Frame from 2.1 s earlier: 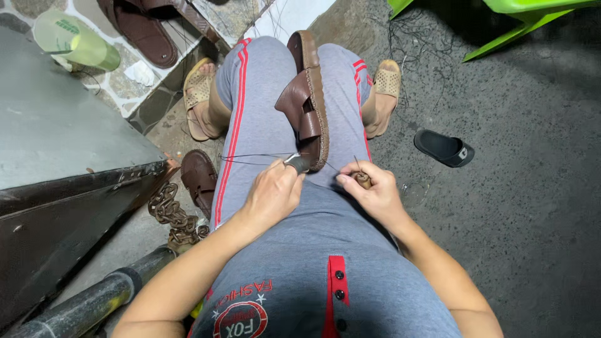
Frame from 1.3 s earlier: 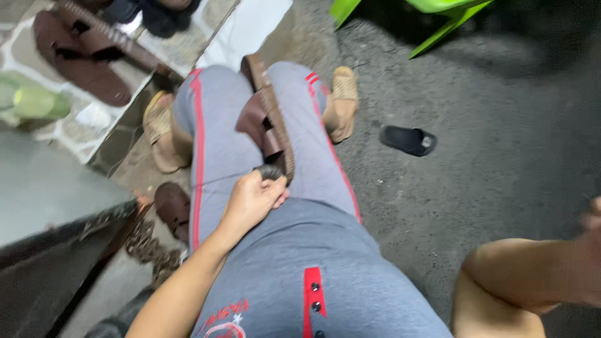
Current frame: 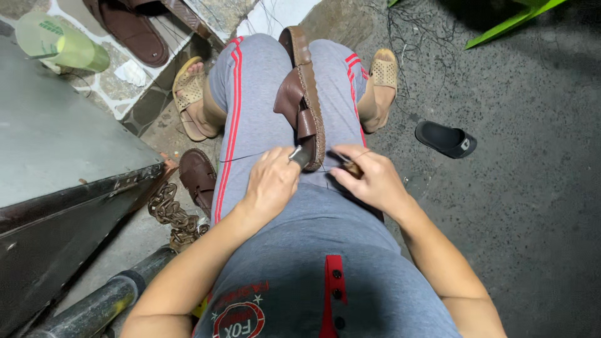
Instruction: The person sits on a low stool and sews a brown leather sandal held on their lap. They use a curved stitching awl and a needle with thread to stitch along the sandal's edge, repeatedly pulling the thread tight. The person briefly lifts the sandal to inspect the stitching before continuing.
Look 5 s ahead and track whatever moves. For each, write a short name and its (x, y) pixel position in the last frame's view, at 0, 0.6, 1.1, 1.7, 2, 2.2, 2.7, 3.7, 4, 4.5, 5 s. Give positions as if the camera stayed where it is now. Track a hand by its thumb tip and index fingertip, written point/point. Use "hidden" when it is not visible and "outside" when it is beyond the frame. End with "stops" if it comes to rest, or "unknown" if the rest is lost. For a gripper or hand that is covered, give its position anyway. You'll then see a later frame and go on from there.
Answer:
brown leather sandal: (302, 99) (290, 90) (290, 90) (290, 90) (285, 86) (292, 84) (290, 76) (289, 89) (298, 90) (300, 83) (300, 92)
wooden-handled stitching awl: (349, 165) (352, 156) (354, 155) (343, 163) (338, 162) (338, 161) (339, 158) (341, 164) (347, 163) (381, 175) (354, 183)
black sewing thread: (242, 158) (328, 161) (325, 154) (266, 150) (239, 142) (239, 142) (239, 142) (236, 155) (239, 160) (246, 157) (242, 162)
left hand: (297, 168)/(296, 170) (313, 63)/(321, 78) (317, 34)/(324, 47) (154, 110)/(140, 116) (315, 171)/(306, 139) (320, 172)/(314, 141) (323, 168)/(322, 137) (306, 164)/(305, 165) (309, 173)/(308, 161) (312, 152)/(308, 138) (316, 174)/(314, 176)
right hand: (336, 171)/(336, 151) (331, 170)/(327, 166) (332, 169)/(330, 167) (349, 169)/(332, 149) (346, 171)/(326, 155) (348, 170)/(326, 156) (349, 166)/(327, 155) (339, 167)/(322, 161) (343, 170)/(323, 159) (397, 188)/(369, 165) (328, 184)/(329, 181)

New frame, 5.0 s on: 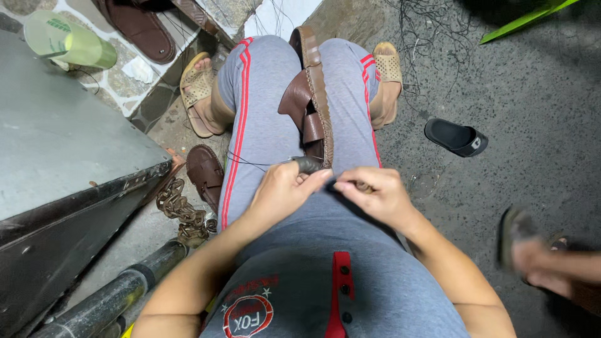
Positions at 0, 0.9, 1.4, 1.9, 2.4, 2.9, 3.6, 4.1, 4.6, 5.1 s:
brown leather sandal: (311, 98) (305, 93) (310, 92) (306, 81) (306, 81) (306, 81) (301, 79) (298, 88) (310, 116) (310, 112)
wooden-handled stitching awl: (362, 186) (553, 113) (359, 154) (356, 151) (382, 143) (349, 160) (347, 157) (342, 159) (346, 181) (346, 178)
black sewing thread: (249, 162) (241, 170) (238, 169) (330, 147) (241, 154) (306, 151) (245, 146) (245, 146) (243, 171) (244, 169)
left hand: (324, 177)/(321, 178) (309, 164)/(309, 155) (314, 166)/(314, 163) (332, 27)/(337, 35) (331, 150)/(331, 162) (272, 135)/(252, 104) (338, 169)/(324, 136) (328, 174)/(303, 159) (304, 199)/(302, 198) (312, 180)/(311, 179)
right hand: (336, 186)/(336, 183) (583, 80)/(576, 69) (340, 161)/(344, 160) (333, 161)/(337, 163) (360, 150)/(356, 143) (353, 168)/(335, 150) (357, 164)/(338, 153) (338, 170)/(327, 157) (341, 189)/(333, 181) (344, 182)/(331, 176)

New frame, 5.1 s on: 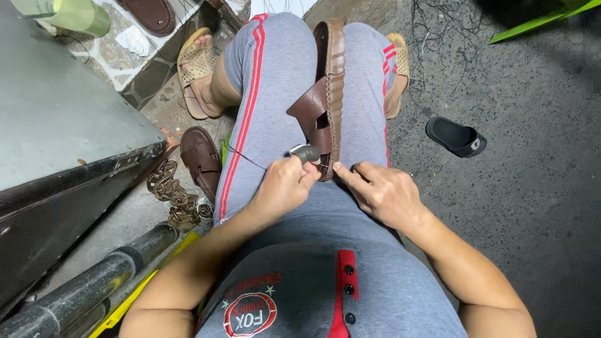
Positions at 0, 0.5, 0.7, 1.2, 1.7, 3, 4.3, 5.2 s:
brown leather sandal: (322, 101) (324, 98) (325, 103) (324, 104) (324, 102) (321, 78) (324, 102) (323, 99)
wooden-handled stitching awl: (353, 174) (394, 177) (394, 193) (345, 201) (337, 179) (367, 162) (358, 169) (356, 167)
black sewing thread: (247, 158) (252, 160) (252, 159) (254, 167) (250, 164) (356, 94) (244, 122) (244, 122)
left hand: (317, 174)/(315, 172) (330, 166)/(324, 159) (321, 173)/(322, 170) (338, 181)/(329, 186) (319, 171)/(320, 177) (366, 63)/(366, 85) (342, 192)/(313, 180) (334, 176)/(315, 178)
right hand: (351, 178)/(338, 171) (409, 189)/(379, 171) (387, 204)/(371, 180) (342, 202)/(338, 198) (350, 187)/(341, 181) (347, 177)/(346, 176) (361, 178)/(343, 162) (367, 176)/(341, 160)

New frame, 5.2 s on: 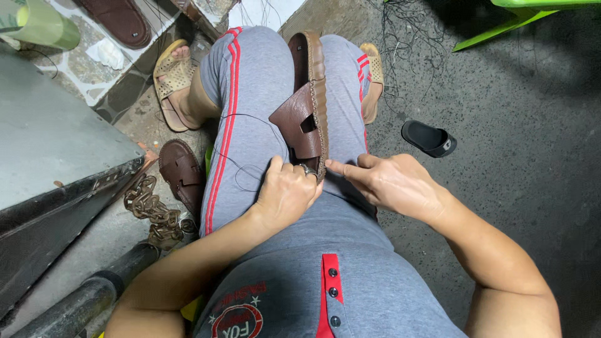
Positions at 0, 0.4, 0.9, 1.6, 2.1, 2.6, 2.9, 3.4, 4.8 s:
brown leather sandal: (307, 107) (306, 105) (302, 109) (310, 120) (309, 115) stops
wooden-handled stitching awl: (344, 171) (342, 170) hidden hidden (340, 182) (347, 184) (379, 188) (361, 190) (530, 146)
black sewing thread: (239, 141) (239, 141) hidden hidden (238, 195) (242, 183) (248, 183) (247, 190) (235, 185)
left hand: (322, 181)/(304, 184) (315, 178)/(306, 186) (306, 189)/(286, 191) (293, 196)/(289, 198) (305, 179)/(307, 176) (307, 191)/(307, 180) (317, 180)/(313, 171) (301, 195)/(293, 195) (300, 187)/(296, 173)
right hand: (355, 179)/(329, 166) (342, 180)/(325, 169) (341, 187)/(322, 168) (344, 204)/(325, 186) (337, 188)/(327, 182) (346, 196)/(326, 183) (392, 203)/(359, 183) (338, 191)/(338, 183) (555, 118)/(540, 106)

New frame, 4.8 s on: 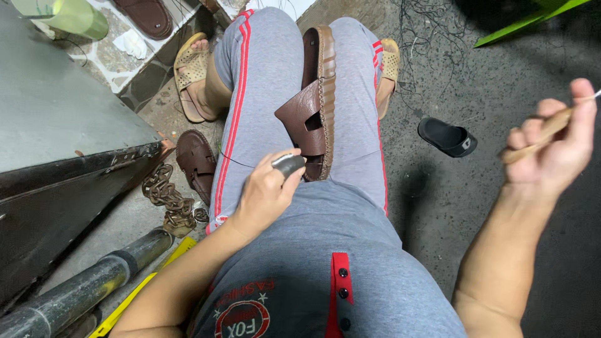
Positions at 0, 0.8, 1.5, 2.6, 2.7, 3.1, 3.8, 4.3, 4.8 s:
brown leather sandal: (314, 105) (315, 98) (315, 98) (318, 94) (318, 94) (317, 94) (313, 106) stops
wooden-handled stitching awl: (543, 133) (353, 158) (369, 162) (348, 170) (348, 169) (345, 166) (340, 170) (341, 173) (346, 169)
black sewing thread: (237, 162) (328, 156) (336, 170) (230, 143) (230, 143) (230, 143) (237, 150) (240, 160) (241, 158)
left hand: (303, 173)/(299, 159) (306, 85)/(313, 102) (321, 175)/(324, 170) (319, 148)/(322, 141) (321, 149)/(321, 140) (324, 145)/(326, 135) (306, 179)/(295, 181) (312, 175)/(312, 177) (311, 177)/(309, 179)
right hand: (569, 103)/(554, 91) (336, 173)/(334, 171) (346, 172)/(345, 172) (359, 181)/(334, 162) (358, 180)/(334, 162) (346, 177)/(330, 164) (335, 179)/(327, 171) (337, 177)/(326, 171) (341, 175)/(330, 169)

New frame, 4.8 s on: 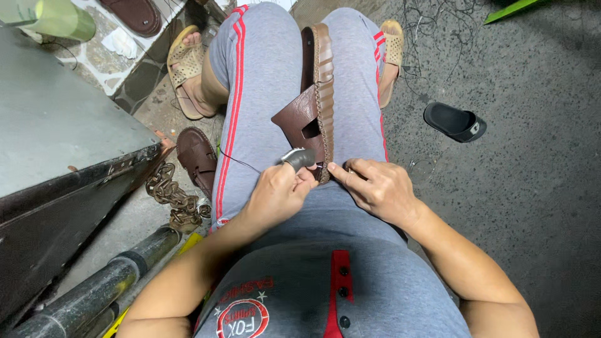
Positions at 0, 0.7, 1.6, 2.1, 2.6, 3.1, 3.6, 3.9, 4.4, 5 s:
brown leather sandal: (312, 107) (316, 103) (313, 105) (314, 105) (308, 111) (305, 104) (293, 96) stops
wooden-handled stitching awl: (348, 170) (357, 172) (374, 179) (366, 189) (355, 166) (343, 143) (324, 159) (315, 160) (309, 159) (304, 151)
black sewing thread: (239, 162) (241, 161) (244, 163) (242, 162) (240, 170) (257, 161) (227, 168) stops
left hand: (313, 178)/(310, 181) (319, 174)/(321, 161) (314, 169)/(311, 169) (335, 186)/(324, 160) (315, 205)/(312, 195) (212, 163)/(179, 141) (301, 167)/(283, 176) (294, 166)/(292, 174) (294, 170)/(283, 181) (299, 163)/(276, 175)
right hand: (343, 176)/(332, 170) (367, 185)/(338, 169) (378, 186)/(371, 178) (348, 190)/(347, 193) (543, 186)/(546, 188) (320, 148)/(323, 142) (319, 164)/(309, 133) (316, 167)/(297, 146) (317, 167)/(295, 148) (304, 159)/(289, 146)

